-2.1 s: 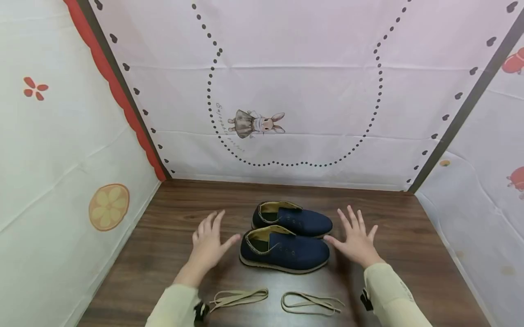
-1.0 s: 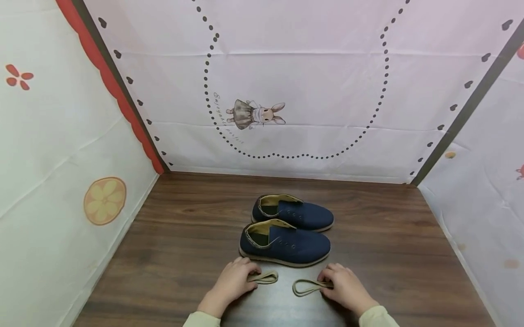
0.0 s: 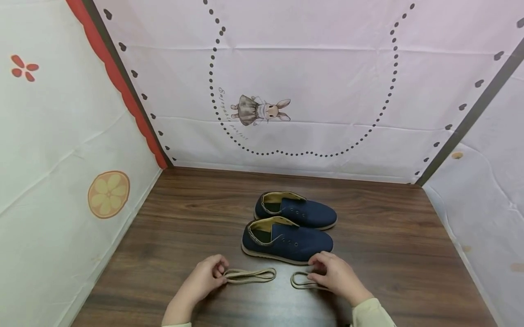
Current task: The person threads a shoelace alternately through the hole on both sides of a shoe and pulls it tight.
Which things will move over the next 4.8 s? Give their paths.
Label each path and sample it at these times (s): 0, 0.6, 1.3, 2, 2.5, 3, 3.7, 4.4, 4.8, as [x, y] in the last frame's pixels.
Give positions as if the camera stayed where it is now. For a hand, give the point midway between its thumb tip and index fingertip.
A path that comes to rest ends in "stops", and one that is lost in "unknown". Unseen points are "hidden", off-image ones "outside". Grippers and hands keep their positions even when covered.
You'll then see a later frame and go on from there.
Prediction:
tan shoelace: [249, 275] [278, 284] [285, 288] [283, 281] [285, 280] [284, 281] [286, 284] [289, 280] [291, 274]
left hand: [218, 273] [265, 261] [270, 265] [270, 247] [282, 239] [281, 242] stops
right hand: [297, 269] [267, 267] [280, 263] [295, 250] [293, 250] [289, 249] [286, 243] [286, 242] [286, 227]

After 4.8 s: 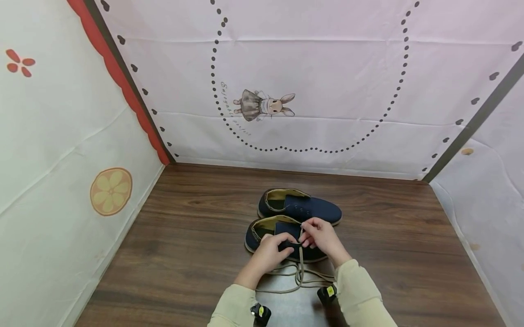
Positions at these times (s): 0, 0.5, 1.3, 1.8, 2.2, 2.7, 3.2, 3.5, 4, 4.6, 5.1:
tan shoelace: [296, 273] [296, 255] [300, 250] [300, 258] [301, 256] [301, 236] [301, 240] [299, 249] [302, 253] [304, 250] [305, 249]
left hand: [284, 244] [284, 244] [285, 244] [284, 242] [286, 244] [285, 245] [285, 244] [282, 232] [284, 238] [282, 215] [283, 216]
right hand: [290, 226] [291, 208] [292, 202] [290, 241] [294, 242] [295, 209] [297, 239] [301, 238] [292, 234] [293, 228] [291, 227]

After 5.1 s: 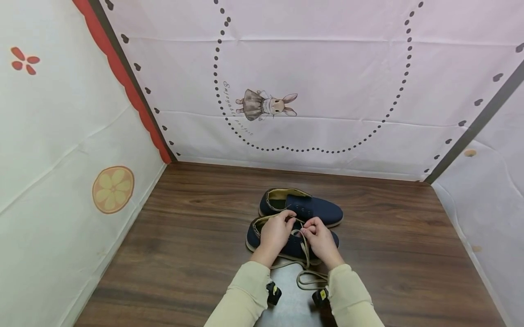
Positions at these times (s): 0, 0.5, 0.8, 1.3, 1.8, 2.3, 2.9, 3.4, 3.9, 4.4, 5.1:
tan shoelace: [306, 249] [305, 249] [306, 249] [306, 249] [305, 249] [305, 249] [303, 238] [300, 232] [299, 228] [298, 228] [302, 246]
right hand: [292, 226] [292, 227] [293, 227] [291, 222] [288, 224] [289, 221] [292, 202] [289, 199] [294, 197] [299, 202] [302, 206]

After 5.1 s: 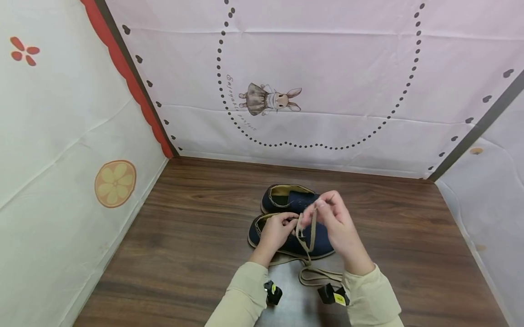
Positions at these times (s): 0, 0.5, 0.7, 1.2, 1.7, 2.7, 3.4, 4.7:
tan shoelace: [306, 243] [305, 244] [303, 246] [302, 243] [303, 244] [304, 247] [303, 238] [291, 233]
left hand: [288, 217] [284, 227] [283, 234] [282, 235] [283, 235] [279, 222] [252, 204] [218, 218]
right hand: [307, 203] [294, 227] [293, 239] [291, 243] [289, 243] [304, 232] [305, 229] [298, 233]

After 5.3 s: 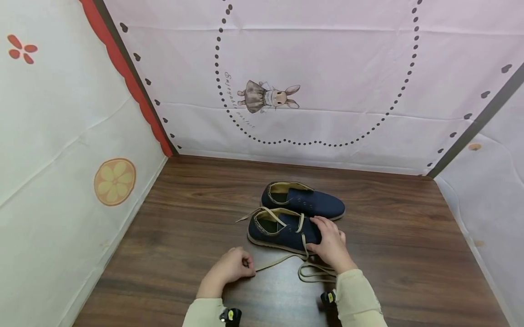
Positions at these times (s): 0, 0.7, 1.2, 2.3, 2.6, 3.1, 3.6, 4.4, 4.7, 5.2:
tan shoelace: [301, 247] [290, 237] [302, 233] [300, 230] [299, 226] [298, 222] [286, 215] [280, 217] [278, 219] [285, 222]
left hand: [243, 268] [271, 225] [279, 214] [282, 221] [276, 219] [251, 209] [224, 200] [216, 199] [231, 199] [271, 212]
right hand: [297, 230] [284, 219] [291, 203] [284, 211] [297, 205] [298, 233] [291, 227] [290, 228] [290, 228] [280, 216]

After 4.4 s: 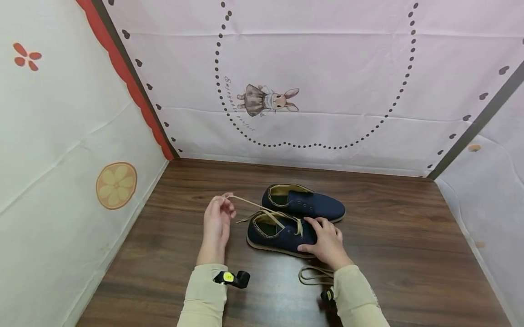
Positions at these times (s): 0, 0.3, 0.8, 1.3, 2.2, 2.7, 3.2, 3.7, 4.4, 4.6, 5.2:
tan shoelace: [280, 219] [278, 221] [285, 224] [284, 227] [285, 228] [287, 231] [287, 232] [287, 227] [278, 225] [275, 223] [284, 234]
left hand: [216, 201] [231, 201] [271, 214] [271, 216] [274, 236] [274, 239] [274, 237] [279, 237] [238, 206] [224, 203] [247, 209]
right hand: [290, 230] [290, 230] [280, 218] [277, 215] [278, 227] [278, 228] [277, 232] [281, 228] [290, 235] stops

